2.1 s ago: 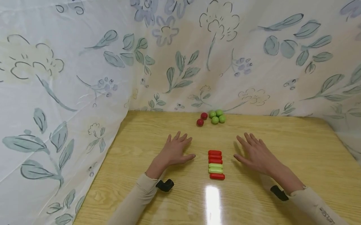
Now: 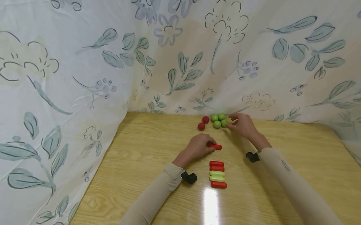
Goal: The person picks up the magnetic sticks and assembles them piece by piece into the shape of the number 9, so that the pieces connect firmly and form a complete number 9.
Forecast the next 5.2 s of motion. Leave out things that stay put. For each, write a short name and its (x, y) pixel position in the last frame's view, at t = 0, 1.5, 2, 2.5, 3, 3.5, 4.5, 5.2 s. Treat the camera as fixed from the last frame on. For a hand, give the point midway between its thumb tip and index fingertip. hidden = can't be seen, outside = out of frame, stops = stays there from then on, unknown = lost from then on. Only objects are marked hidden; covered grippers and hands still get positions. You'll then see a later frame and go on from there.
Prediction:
red magnetic stick: (215, 147) (215, 139) stops
green magnetic ball: (225, 123) (227, 131) (227, 138) (227, 140) stops
red magnetic ball: (201, 126) (201, 126) (201, 126) (201, 126) (201, 126) (201, 126) (199, 128) (200, 135)
left hand: (217, 148) (218, 140) (217, 140) (218, 141) (217, 141) (205, 134) (202, 128) (203, 136)
right hand: (229, 122) (229, 131) (229, 138) (228, 142) stops

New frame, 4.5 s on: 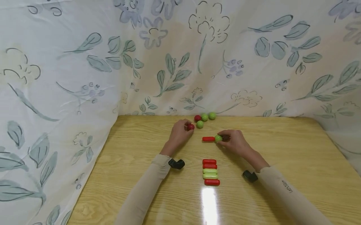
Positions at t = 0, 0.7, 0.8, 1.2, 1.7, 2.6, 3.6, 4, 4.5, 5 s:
red magnetic stick: (209, 162) (209, 162) (209, 162) (209, 162) (209, 162) (209, 162) (210, 161) (209, 158) (204, 152) (198, 148)
red magnetic ball: (191, 127) (193, 134) (194, 135) (197, 136) stops
left hand: (193, 127) (195, 135) (196, 135) (200, 137) (201, 138) (210, 157) (212, 163) (211, 160) (207, 155) (199, 151)

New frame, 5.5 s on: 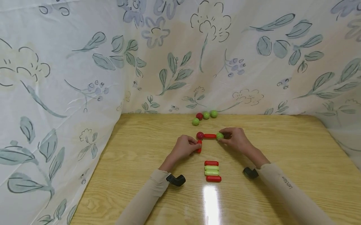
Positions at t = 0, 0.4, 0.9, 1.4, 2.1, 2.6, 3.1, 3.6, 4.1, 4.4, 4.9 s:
right hand: (221, 137) (221, 137) (221, 137) (221, 137) (221, 137) (222, 136) (220, 144) (211, 133) (213, 141) (225, 137) (218, 115)

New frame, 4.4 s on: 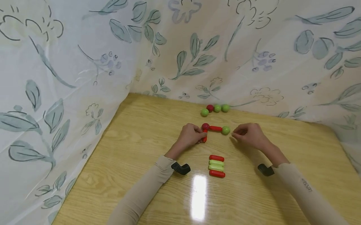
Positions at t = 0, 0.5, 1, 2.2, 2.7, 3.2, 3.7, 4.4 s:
green magnetic ball: (226, 108) (226, 108) (225, 108) (223, 142) (211, 145) (208, 145) stops
left hand: (207, 136) (206, 136) (206, 136) (207, 134) (208, 134) (209, 135) (208, 139) (209, 144)
right hand: (234, 134) (230, 110) (226, 108) (225, 143) (213, 147) (210, 146) stops

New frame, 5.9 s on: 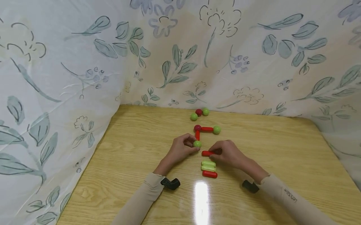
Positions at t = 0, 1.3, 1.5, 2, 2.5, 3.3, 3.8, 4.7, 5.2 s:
light green magnetic stick: (209, 164) (209, 164) (209, 164) (209, 164) (209, 164) (209, 164) (209, 163) (223, 144) (220, 141)
left hand: (199, 146) (199, 147) (200, 148) (200, 148) (197, 131) (202, 129) stops
right hand: (211, 155) (209, 149) (210, 149) (210, 150) (209, 150) (210, 164) (212, 165) (226, 147) (223, 143)

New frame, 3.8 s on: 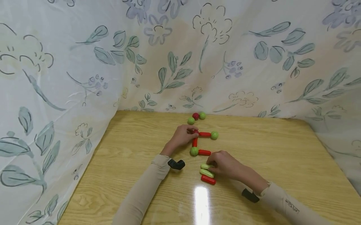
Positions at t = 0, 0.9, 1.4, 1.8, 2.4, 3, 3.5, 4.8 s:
light green magnetic stick: (207, 167) (220, 148) (217, 144) (215, 144) stops
left hand: (199, 133) (199, 133) (199, 133) (199, 133) (195, 136) (198, 153) (197, 153) (194, 152)
right hand: (210, 169) (223, 151) (220, 146) (218, 146) (217, 145) (217, 145) (222, 144) (203, 115)

